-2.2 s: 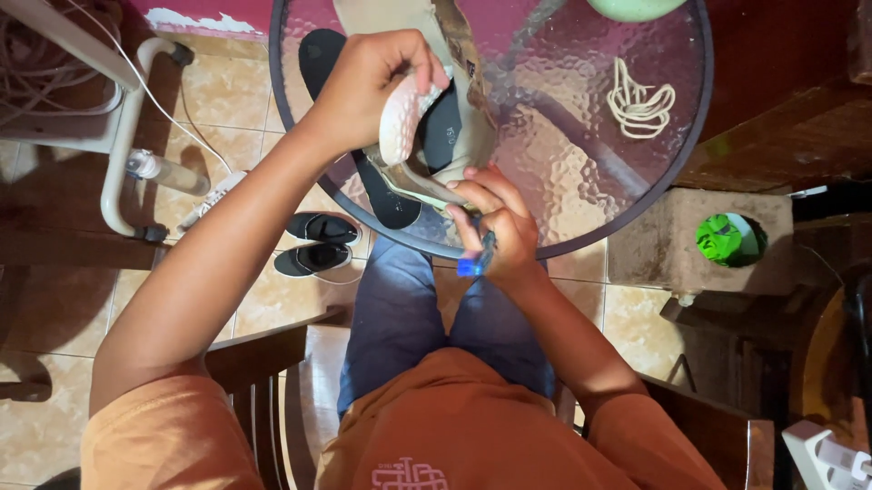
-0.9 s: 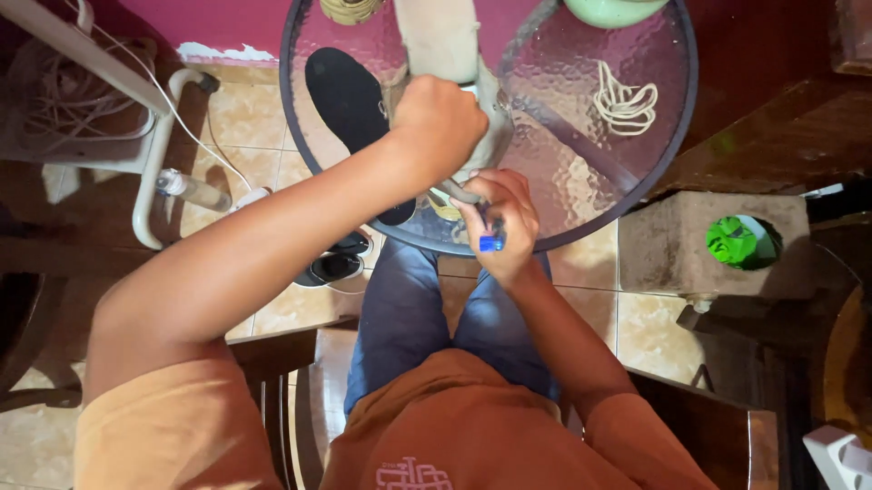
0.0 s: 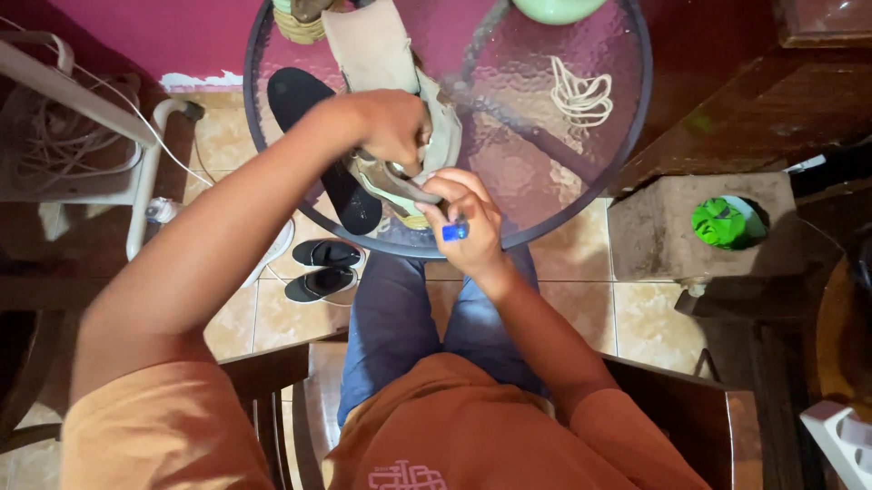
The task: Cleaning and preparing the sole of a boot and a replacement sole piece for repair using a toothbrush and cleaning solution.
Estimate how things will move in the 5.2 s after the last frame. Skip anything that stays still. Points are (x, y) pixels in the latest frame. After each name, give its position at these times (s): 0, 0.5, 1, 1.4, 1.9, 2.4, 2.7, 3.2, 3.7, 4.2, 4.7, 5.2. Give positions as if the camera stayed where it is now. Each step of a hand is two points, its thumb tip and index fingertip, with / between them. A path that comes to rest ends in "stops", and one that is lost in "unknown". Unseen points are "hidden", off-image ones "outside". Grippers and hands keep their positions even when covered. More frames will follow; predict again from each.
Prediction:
unlaced brown hiking boot: (411, 139) (396, 140) (406, 148) (403, 149) (389, 138) (431, 41) (442, 25) (395, 71) (404, 70) (404, 70) (403, 62) (411, 125)
blue toothbrush: (456, 227) (460, 234) (476, 239) (449, 241) (482, 230) (545, 148) (556, 147) outside outside outside outside (618, 15)
black insole with yellow edge: (316, 122) (316, 122) (316, 122) (316, 122) (316, 122) (316, 122) (316, 122) (316, 122) (296, 124) (288, 126) (258, 148) (258, 148)
white-sided insole: hidden hidden hidden (401, 171) (402, 140) (400, 110) (399, 93) (397, 63) (412, 59) (412, 59) (409, 64) (403, 138)
left hand: (411, 170)/(402, 162) (402, 181)/(402, 169) (400, 183)/(409, 130) (412, 144)/(402, 136) (422, 219)/(337, 165) (486, 141)/(394, 68) (505, 105)/(442, 23) (362, 119)/(351, 63) (425, 165)/(332, 98) (324, 191)/(316, 143) (420, 137)/(346, 85) (362, 167)/(348, 105)
right hand: (420, 201)/(453, 218) (416, 200)/(450, 227) (415, 212)/(454, 233) (416, 204)/(448, 233) (435, 199)/(442, 216) (481, 164)/(498, 188) (496, 162)/(500, 160) (616, 29)/(600, 54) outside outside (679, 1)/outside (639, 62)/(628, 87)

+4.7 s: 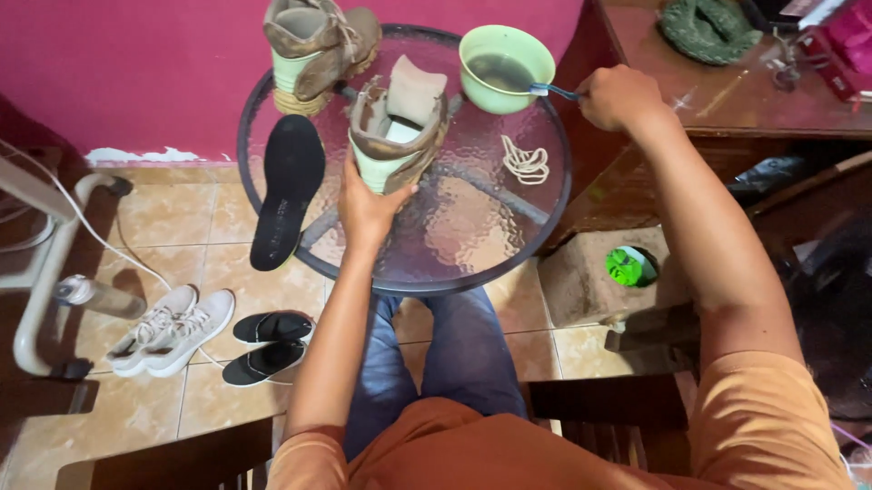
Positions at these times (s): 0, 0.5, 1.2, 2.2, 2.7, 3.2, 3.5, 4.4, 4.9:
unlaced brown hiking boot: (399, 129) (412, 173) (397, 176) (421, 169) (415, 159) (412, 169) (415, 165) (414, 156) (414, 172)
blue toothbrush: (559, 93) (558, 102) (508, 166) (454, 190) (414, 210) (433, 202) (411, 209) (443, 202) (461, 198)
white-sided insole: (402, 132) (404, 186) (384, 188) hidden hidden hidden hidden hidden hidden
left hand: (413, 186)/(349, 146) (368, 209)/(362, 157) (380, 228)/(335, 163) (368, 210)/(373, 167) (364, 181)/(361, 144) (380, 192)/(367, 153) (379, 199)/(369, 153) (413, 206)/(370, 155) (364, 208)/(365, 160)
right hand: (589, 98)/(573, 95) (575, 130)/(569, 147) (525, 200)/(518, 194) (479, 200)/(476, 208) (448, 216)/(452, 223) (467, 218)/(461, 214) (430, 224)/(440, 223) (453, 194)/(461, 198) (475, 202)/(459, 203)

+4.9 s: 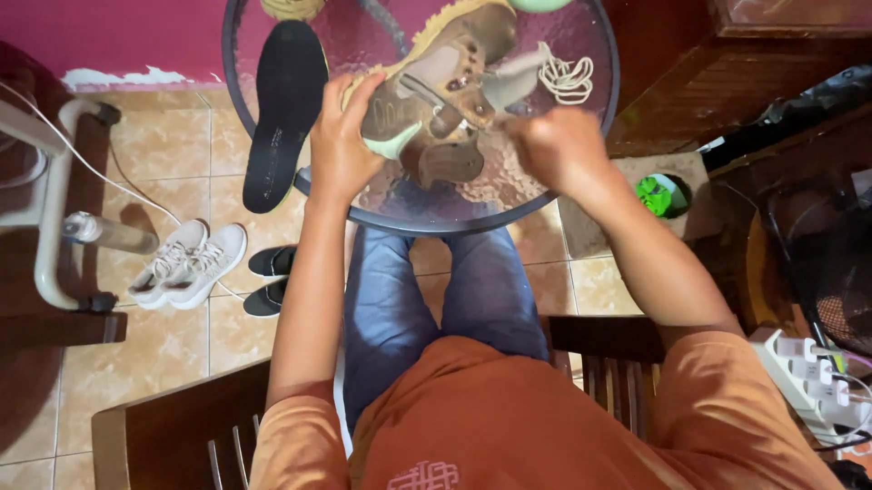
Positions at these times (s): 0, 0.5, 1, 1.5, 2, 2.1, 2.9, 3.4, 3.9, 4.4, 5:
unlaced brown hiking boot: (439, 93) (415, 76) (408, 71) (404, 81) (403, 81) (403, 80) (405, 78) (405, 84) (405, 81) stops
blue toothbrush: (493, 125) (461, 106) (440, 120) (459, 122) (454, 135) (428, 169) (450, 141) (462, 144) (448, 165) (450, 175) (461, 147)
left hand: (380, 139)/(380, 78) (382, 112)/(341, 41) (408, 111)/(387, 119) (366, 119)/(385, 119) (366, 122)/(385, 115) (364, 122)/(385, 116) (414, 133)/(406, 124) (409, 139)/(401, 136) (369, 121)/(391, 120) (365, 123)/(388, 113) (364, 124)/(389, 109)
right hand: (511, 130)/(491, 131) (504, 136)/(485, 115) (482, 151)/(468, 132) (488, 156)/(475, 142) (486, 171)/(473, 160) (477, 190)/(462, 183) (493, 175)/(480, 165) (503, 173)/(493, 167) (482, 196)/(470, 191) (491, 196)/(477, 185) (492, 176)/(474, 164)

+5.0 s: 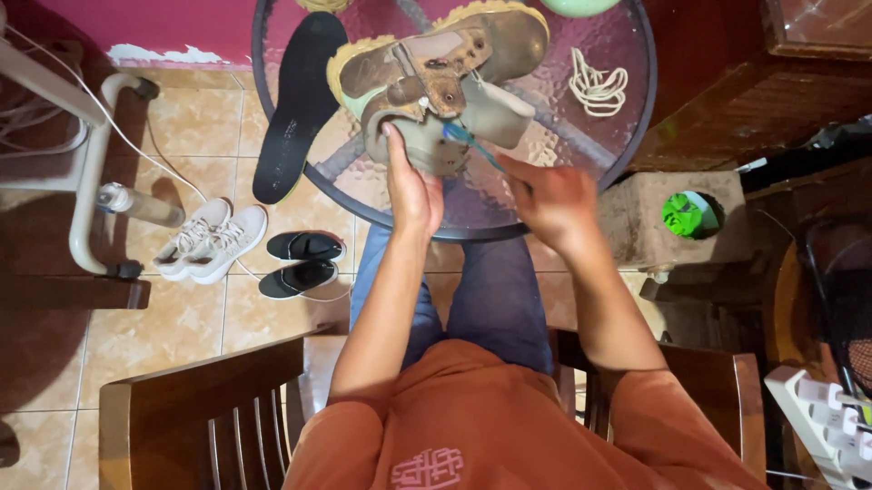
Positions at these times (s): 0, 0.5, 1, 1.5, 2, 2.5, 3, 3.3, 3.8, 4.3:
blue toothbrush: (484, 152) (463, 151) (468, 158) (478, 184) (464, 180) (448, 169) (431, 175) (449, 189) (477, 196) (484, 187)
right hand: (514, 186)/(497, 170) (494, 189)/(478, 174) (509, 192)/(494, 185) (516, 211)/(492, 197) (496, 208)/(478, 188) (490, 197)/(470, 180) (468, 205)/(454, 191) (474, 213)/(460, 200) (507, 224)/(494, 207) (518, 206)/(500, 191)

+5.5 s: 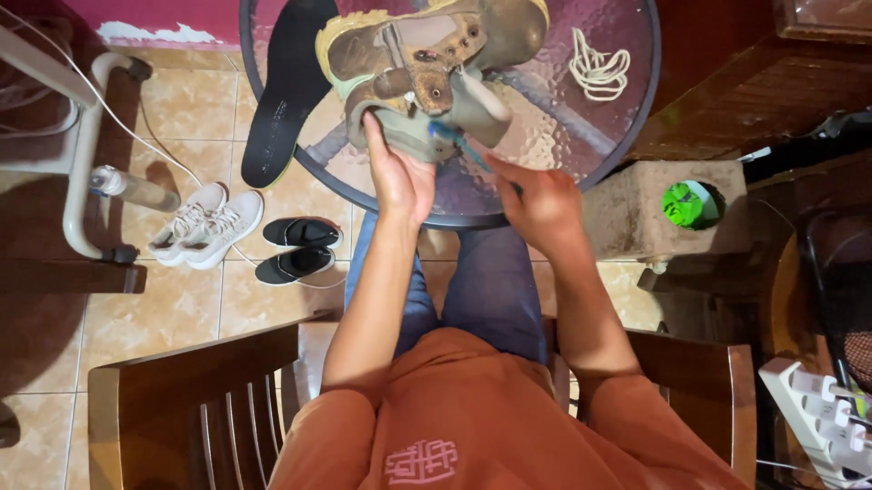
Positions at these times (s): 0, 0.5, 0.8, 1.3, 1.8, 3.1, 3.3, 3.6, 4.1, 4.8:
unlaced brown hiking boot: (425, 63) (428, 63) (426, 67) (431, 54) (469, 80) (483, 74) (477, 81) (461, 68) (448, 60) (436, 49)
blue toothbrush: (470, 154) (466, 144) (467, 156) (414, 141) (439, 140) (462, 158) (466, 161) (467, 148) (468, 125) (471, 92)
left hand: (364, 108)/(400, 89) (370, 108)/(404, 89) (368, 107)/(406, 89) (372, 105)/(406, 89) (390, 103)/(392, 91) (447, 121)/(424, 96) (423, 108)/(413, 102) (430, 112)/(401, 97) (419, 103)/(415, 110) (393, 106)/(415, 92)
right hand: (497, 185)/(484, 165) (498, 182)/(488, 166) (503, 187)/(486, 166) (452, 170)/(433, 153) (472, 159)/(469, 169) (506, 153)/(497, 145) (498, 179)/(477, 162) (510, 147)/(504, 144) (490, 139)/(485, 135) (483, 113)/(491, 115)

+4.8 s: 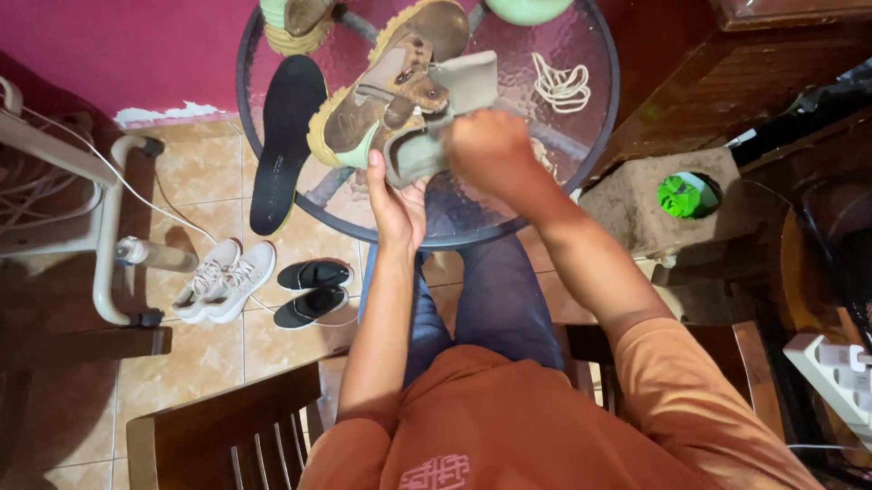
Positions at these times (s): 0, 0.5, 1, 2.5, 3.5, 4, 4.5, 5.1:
unlaced brown hiking boot: (398, 95) (398, 102) (389, 97) (425, 113) (441, 100) (441, 100) (438, 95) (410, 104)
blue toothbrush: (439, 125) (439, 122) (447, 139) (485, 170) (562, 140) (662, 157) (709, 26) (626, 7)
black insole with yellow edge: (286, 143) (286, 143) (286, 143) (286, 143) (475, 200) (512, 204) (621, 78) (587, 68)
left hand: (372, 148)/(391, 132) (371, 150)/(390, 135) (383, 150)/(403, 138) (420, 180)/(401, 177) (526, 262)/(496, 241) (529, 278)/(530, 263) (458, 177)/(414, 120) (381, 161)/(327, 126)
right hand: (452, 142)/(461, 142) (454, 130)/(466, 135) (463, 153)/(464, 151) (454, 190)/(470, 167) (504, 232)/(547, 216) (555, 232)/(619, 227) (625, 81)/(660, 66) (596, 55)/(625, 63)

